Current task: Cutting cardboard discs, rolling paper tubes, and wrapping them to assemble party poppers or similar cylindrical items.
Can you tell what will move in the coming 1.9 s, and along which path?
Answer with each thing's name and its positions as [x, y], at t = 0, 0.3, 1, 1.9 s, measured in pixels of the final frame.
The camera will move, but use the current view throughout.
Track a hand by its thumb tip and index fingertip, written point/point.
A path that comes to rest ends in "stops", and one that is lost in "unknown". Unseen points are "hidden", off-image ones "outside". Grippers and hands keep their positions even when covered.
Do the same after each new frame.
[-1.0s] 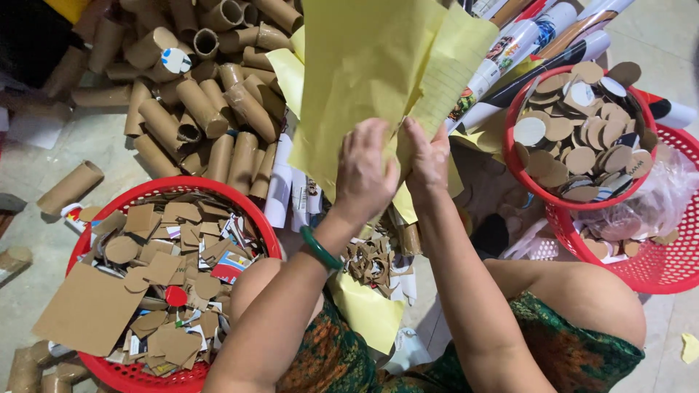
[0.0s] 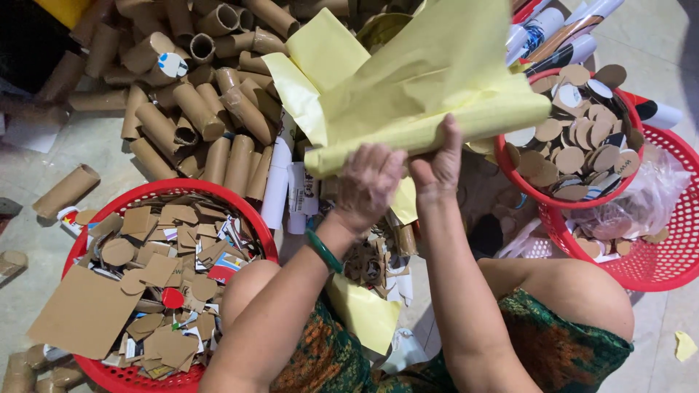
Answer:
large yellow paper sheet: [421, 93] [376, 81] [399, 134] [400, 123]
left hand: [399, 166]/[399, 152] [358, 127]/[350, 115] [361, 178]/[358, 147] [337, 134]/[343, 114]
right hand: [450, 119]/[438, 110] [421, 131]/[402, 117] [473, 76]/[540, 17] [521, 100]/[500, 94]

